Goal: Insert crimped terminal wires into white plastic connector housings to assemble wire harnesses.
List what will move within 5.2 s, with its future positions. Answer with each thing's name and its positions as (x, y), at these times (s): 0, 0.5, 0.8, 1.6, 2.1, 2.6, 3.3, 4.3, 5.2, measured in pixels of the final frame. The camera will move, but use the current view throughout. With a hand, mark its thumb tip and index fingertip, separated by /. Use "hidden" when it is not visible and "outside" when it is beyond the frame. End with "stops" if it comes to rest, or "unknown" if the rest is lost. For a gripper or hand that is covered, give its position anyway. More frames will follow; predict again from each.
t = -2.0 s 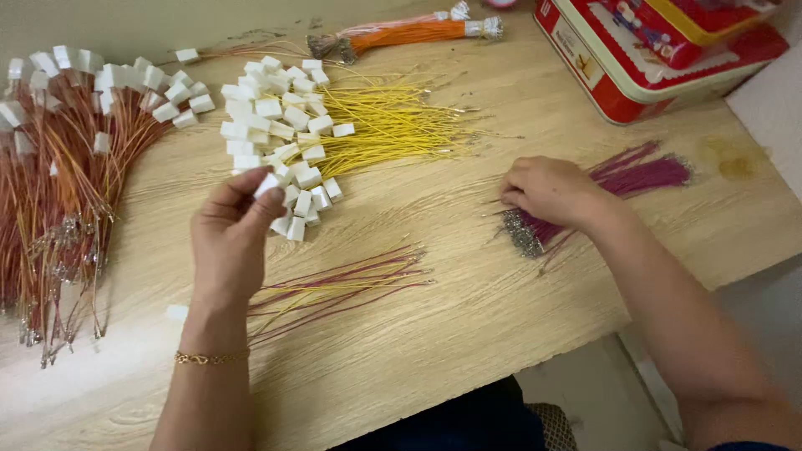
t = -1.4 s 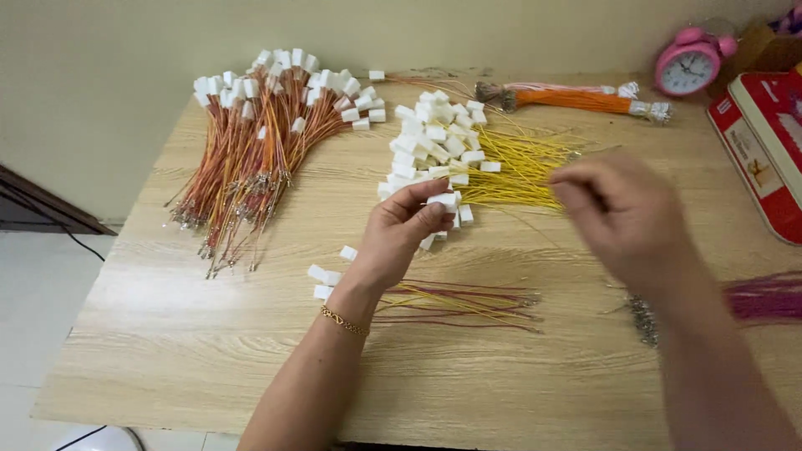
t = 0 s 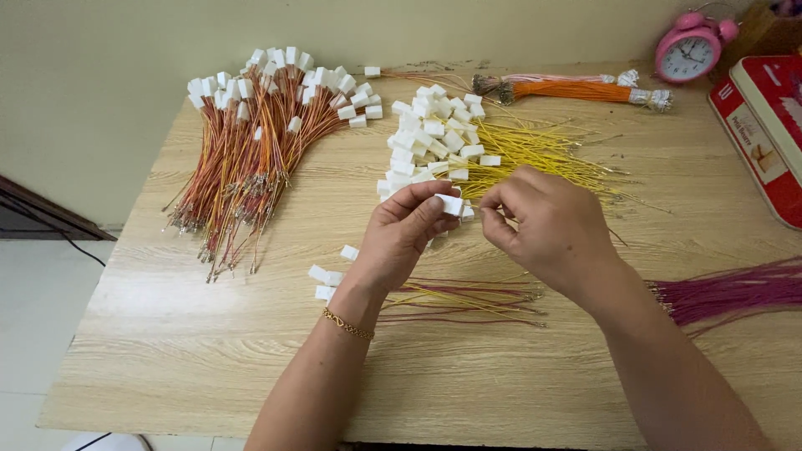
white connector with yellow wire: (449, 204) (452, 205) (452, 206) (451, 210) (359, 254) hidden hidden hidden hidden
white connector with yellow wire: hidden hidden hidden hidden hidden (404, 201) (418, 182) (395, 178) (426, 188)
purple crimped wire: (504, 213) (505, 214) (502, 212) (489, 213) (452, 280) hidden hidden hidden hidden
purple crimped wire: hidden hidden hidden hidden hidden hidden (715, 273) (705, 251) (500, 193)
left hand: (436, 200)/(446, 183) (437, 199)/(447, 183) (439, 200)/(449, 186) (439, 206)/(447, 191) (344, 262)/(351, 252) (408, 215)/(401, 192) (405, 183)/(409, 171) (389, 183)/(386, 164) (414, 198)/(419, 170)
right hand: (490, 205)/(497, 213) (493, 206)/(501, 214) (490, 201)/(499, 210) (471, 208)/(481, 215) (487, 272)/(495, 278) (571, 240)/(564, 237) (667, 262)/(668, 259) (683, 257)/(681, 255) (474, 195)/(476, 189)

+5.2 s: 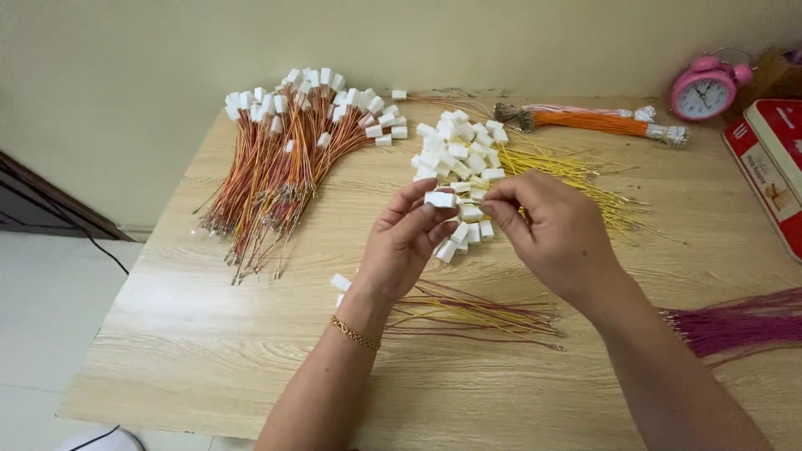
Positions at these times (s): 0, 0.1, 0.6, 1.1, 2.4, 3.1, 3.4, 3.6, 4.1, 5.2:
white connector with yellow wire: (440, 199) (442, 205) (440, 208) (449, 209) (454, 216) (458, 222) (456, 221) (457, 217) (377, 249) hidden
purple crimped wire: (511, 207) (509, 210) (512, 218) (507, 222) (497, 229) (499, 233) (499, 231) (503, 226) (454, 286) hidden
left hand: (428, 208)/(433, 182) (433, 214)/(435, 186) (421, 205)/(434, 182) (429, 208)/(444, 185) (442, 215)/(453, 198) (448, 221)/(458, 204) (444, 220)/(454, 203) (445, 217)/(455, 201) (363, 262)/(369, 250) (483, 128)/(474, 131)
right hand: (487, 207)/(489, 202) (485, 206)/(486, 205) (489, 210)/(493, 214) (495, 211)/(495, 220) (479, 216)/(480, 226) (480, 221)/(483, 232) (481, 224)/(489, 232) (483, 222)/(490, 225) (484, 295)/(484, 293) (727, 269)/(726, 261)

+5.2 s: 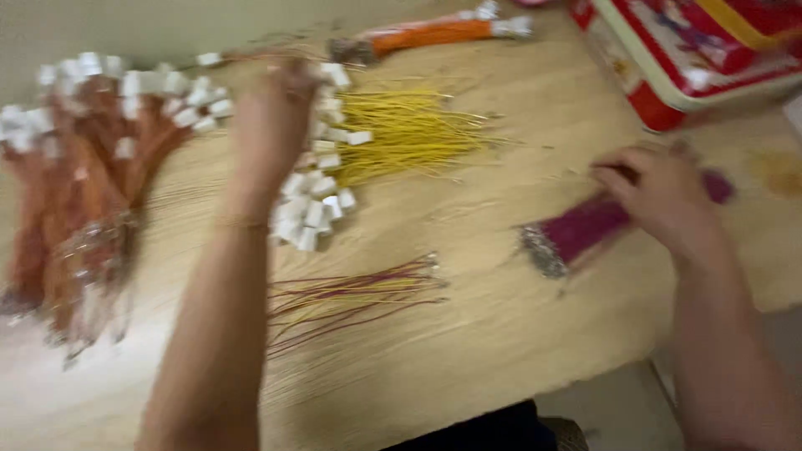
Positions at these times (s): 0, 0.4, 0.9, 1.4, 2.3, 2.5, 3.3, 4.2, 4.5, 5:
white connector with yellow wire: (313, 75) (241, 145) (262, 194) (277, 192) (285, 192) (287, 191) (287, 199) (298, 203) stops
purple crimped wire: hidden hidden (617, 200) (622, 195) (624, 183) (575, 190) hidden (346, 203) (348, 206) (353, 210)
left hand: (313, 88)/(305, 95) (262, 153)/(250, 119) (276, 199)/(268, 171) (269, 197)/(269, 168) (281, 200)/(281, 180) (286, 201)/(281, 177) (267, 206)/(272, 175) (273, 208)/(288, 181) (283, 211)/(293, 184) (281, 209)/(295, 183)
right hand: (601, 177)/(600, 168) (565, 223)/(561, 218) (579, 206)/(572, 200) (581, 213)/(579, 208) (592, 186)/(589, 182) (557, 194)/(556, 191) unknown

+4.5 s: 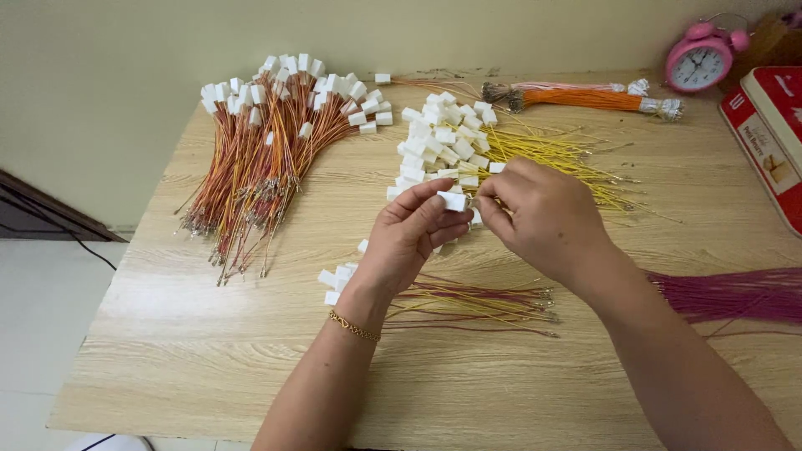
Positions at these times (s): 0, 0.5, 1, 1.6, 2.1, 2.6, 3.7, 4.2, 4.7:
white connector with yellow wire: (452, 200) (450, 200) (453, 201) (451, 201) (454, 204) (455, 206) (458, 206) (442, 214) (350, 295)
purple crimped wire: (503, 205) (506, 210) (501, 212) (504, 211) (503, 214) (494, 214) (495, 212) (485, 222) (446, 294)
left hand: (435, 200)/(446, 180) (434, 198)/(446, 181) (439, 199)/(449, 182) (436, 199)/(450, 181) (438, 201)/(451, 182) (440, 203)/(451, 182) (448, 205)/(456, 188) (427, 215)/(433, 196) (358, 225)/(363, 210)
right hand: (485, 197)/(494, 204) (483, 205)/(488, 207) (484, 203)/(491, 209) (491, 201)/(498, 212) (489, 206)/(496, 212) (478, 205)/(487, 216) (476, 206)/(485, 214) (482, 225)/(479, 222) (509, 262)/(503, 263)

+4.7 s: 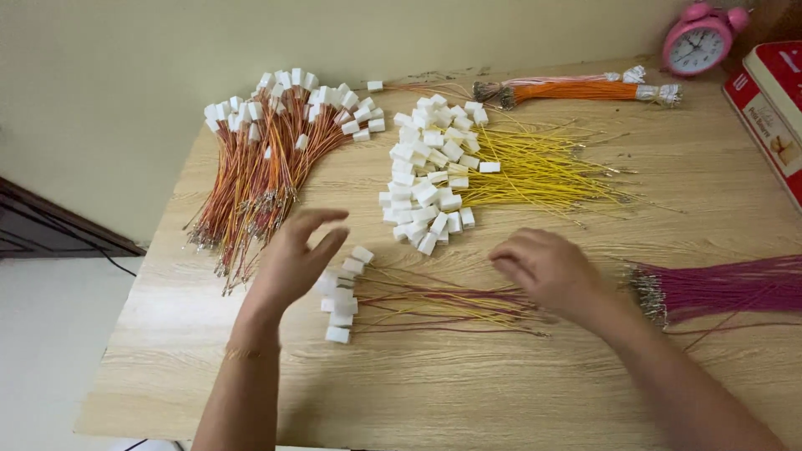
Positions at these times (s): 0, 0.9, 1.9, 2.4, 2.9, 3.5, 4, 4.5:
white connector with yellow wire: hidden (422, 117) (424, 118) (433, 116) (431, 117) (381, 22) (370, 124) (431, 162)
purple crimped wire: hidden hidden hidden hidden hidden (730, 311) (669, 342) (737, 214)
left hand: (344, 232)/(350, 217) (418, 127)/(419, 114) (422, 131)/(419, 118) (426, 123)/(431, 116) (420, 131)/(428, 127) (372, 38)/(382, 36) (366, 134)/(360, 114) (418, 169)/(421, 139)
right hand: (500, 260)/(495, 261) (573, 226)/(569, 223) (573, 231)/(572, 220) (573, 232)/(571, 223) (611, 212)/(614, 220) (665, 245)/(664, 247) (665, 343)/(663, 337) (657, 145)/(663, 130)

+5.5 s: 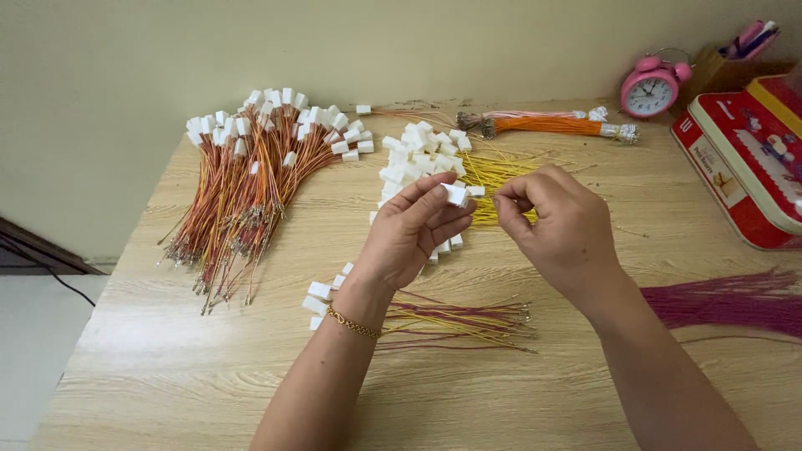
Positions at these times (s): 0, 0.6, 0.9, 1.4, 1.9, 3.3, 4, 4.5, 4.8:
purple crimped wire: (520, 204) (520, 209) (521, 209) (519, 208) (513, 214) (519, 213) (514, 217) stops
right hand: (499, 197)/(504, 199) (498, 205)/(508, 211) (497, 203)/(505, 209) (494, 204)/(503, 208) (493, 208)/(500, 211) (488, 208)/(495, 211) (493, 207)/(499, 210) stops

